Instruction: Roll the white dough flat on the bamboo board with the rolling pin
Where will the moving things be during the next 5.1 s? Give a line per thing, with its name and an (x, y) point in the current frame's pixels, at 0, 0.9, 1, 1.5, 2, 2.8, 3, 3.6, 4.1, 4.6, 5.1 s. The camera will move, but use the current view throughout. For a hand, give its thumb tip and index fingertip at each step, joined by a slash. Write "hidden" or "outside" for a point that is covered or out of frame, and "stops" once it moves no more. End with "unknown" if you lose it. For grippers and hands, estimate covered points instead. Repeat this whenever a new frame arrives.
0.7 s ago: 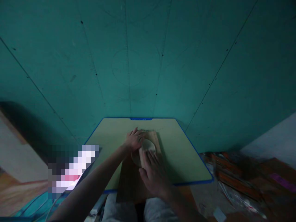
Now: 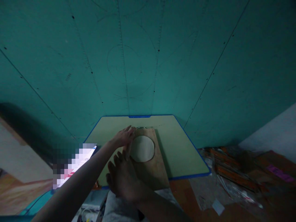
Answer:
wooden rolling pin: (127, 150) (138, 160) (137, 159) (130, 150) (138, 158) (136, 163) (145, 168) (157, 168) stops
left hand: (134, 134)/(136, 129) (124, 156)/(122, 161) (124, 156)/(124, 158) (118, 141)/(119, 143) (136, 164)/(130, 153) (120, 166)/(123, 160) (116, 155)/(122, 151) (121, 158)/(125, 152) (124, 160)/(128, 154) (127, 161)/(133, 156) (130, 155)/(132, 151)
right hand: (105, 175)/(110, 166) (152, 157)/(143, 152) (148, 156)/(143, 149) (133, 134)/(136, 132) (141, 147)/(141, 141) (146, 161)/(150, 159) (161, 154)/(165, 162) (173, 156)/(177, 166) stops

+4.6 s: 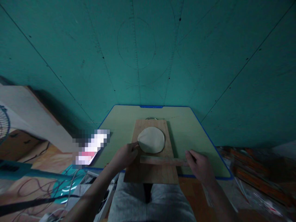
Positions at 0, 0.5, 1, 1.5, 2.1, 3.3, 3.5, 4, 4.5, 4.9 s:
wooden rolling pin: (166, 161) (165, 161) (165, 161) (166, 161) (166, 162) (146, 147) (144, 144) (138, 140) (148, 142) (142, 140)
left hand: (135, 150)/(142, 146) (138, 145)/(141, 141) (131, 146)/(135, 139) (132, 146)/(136, 144) (130, 145)/(134, 138) (135, 155)/(139, 146) (136, 151)/(137, 142) (130, 140)/(128, 134) (144, 154)/(146, 140) (137, 148)/(135, 138)
right hand: (185, 152)/(190, 162) (185, 151)/(189, 162) (185, 151)/(189, 162) (185, 151)/(190, 161) (185, 151)/(189, 161) (156, 128)/(156, 133) (147, 122)/(147, 123) (137, 116)/(137, 117) (151, 121)/(150, 121) (139, 119)/(140, 119)

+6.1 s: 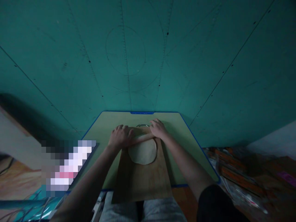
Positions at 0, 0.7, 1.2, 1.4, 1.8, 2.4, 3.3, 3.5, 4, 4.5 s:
wooden rolling pin: (138, 140) (145, 159) (146, 150) (147, 157) (147, 169) (146, 149) (144, 156) (143, 146) (145, 158) (144, 142)
left hand: (133, 131)/(129, 130) (136, 176)/(137, 156) (138, 144)/(137, 135) (136, 160)/(137, 145) (128, 184)/(132, 162) (141, 147)/(136, 136) (139, 168)/(135, 147) (138, 143)/(134, 133) (139, 170)/(134, 150) unknown
right hand: (151, 125)/(149, 123) (165, 168)/(161, 151) (160, 151)/(161, 139) (161, 168)/(159, 150) (161, 199)/(160, 171) (156, 144)/(158, 135) (156, 158)/(159, 143) (152, 138)/(156, 130) (158, 164)/(157, 147) (153, 132)/(155, 128)

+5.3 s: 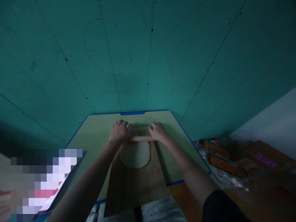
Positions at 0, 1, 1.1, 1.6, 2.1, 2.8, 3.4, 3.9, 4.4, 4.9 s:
wooden rolling pin: (138, 139) (136, 139) (134, 145) (134, 141) (132, 134) (133, 139) (132, 145) (131, 138) (132, 133) (132, 129)
left hand: (131, 125)/(128, 126) (129, 129)/(127, 129) (130, 136)/(126, 133) (130, 135)/(124, 132) (124, 122)/(123, 125) (126, 132)/(123, 131) (125, 144)/(124, 138) (126, 134)/(124, 133) (124, 127)/(121, 126) (123, 120)/(123, 121)
right hand: (149, 127)/(149, 127) (148, 129)/(147, 128) (147, 135)/(147, 133) (144, 129)/(145, 129) (144, 118)/(143, 120) (143, 129)/(144, 130) (144, 139)/(144, 136) (142, 129)/(143, 130) (141, 123)/(144, 123) (142, 117)/(142, 118)

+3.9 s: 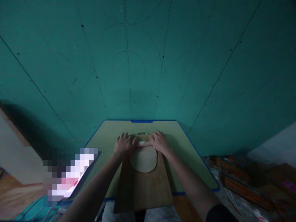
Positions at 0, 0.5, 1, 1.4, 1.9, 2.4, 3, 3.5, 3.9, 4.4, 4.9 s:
wooden rolling pin: (141, 144) (141, 139) (142, 136) (141, 134) (141, 133) (132, 133) (119, 140) stops
left hand: (135, 139)/(133, 138) (134, 133)/(131, 132) (134, 126)/(133, 127) (134, 123)/(134, 126) (137, 135)/(134, 137) (129, 135)/(129, 137) (134, 140)/(134, 141) (140, 141)/(141, 141) (141, 145)/(142, 144) (138, 147)/(139, 150) (138, 147)/(137, 150)
right hand: (150, 136)/(151, 137) (150, 131)/(152, 131) (151, 125)/(150, 126) (150, 121)/(150, 122) (154, 122)/(150, 121) (144, 142)/(143, 141) (144, 138)/(143, 140) (146, 140)/(143, 141) (147, 142)/(144, 144) (149, 149)/(148, 150) (148, 146)/(149, 150)

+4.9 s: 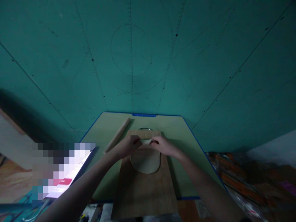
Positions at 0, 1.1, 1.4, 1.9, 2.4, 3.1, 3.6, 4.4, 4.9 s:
white dough: (145, 157) (145, 157) (145, 156) (145, 155) (146, 155) (148, 164) (149, 166) (149, 164) (149, 163)
left hand: (139, 144)/(138, 147) (137, 146)/(138, 147) (138, 144)/(139, 145) (139, 143)/(138, 143) (137, 146)/(139, 146) (135, 165)/(142, 159) (134, 163)/(145, 156) (138, 153)/(142, 153) (138, 152)/(142, 153)
right hand: (150, 143)/(151, 147) (155, 144)/(151, 145) (155, 143)/(151, 144) (156, 142)/(152, 142) (156, 146)/(151, 146) (159, 166)/(150, 152) (156, 162)/(149, 157) (161, 158)/(151, 154) (160, 158)/(151, 155)

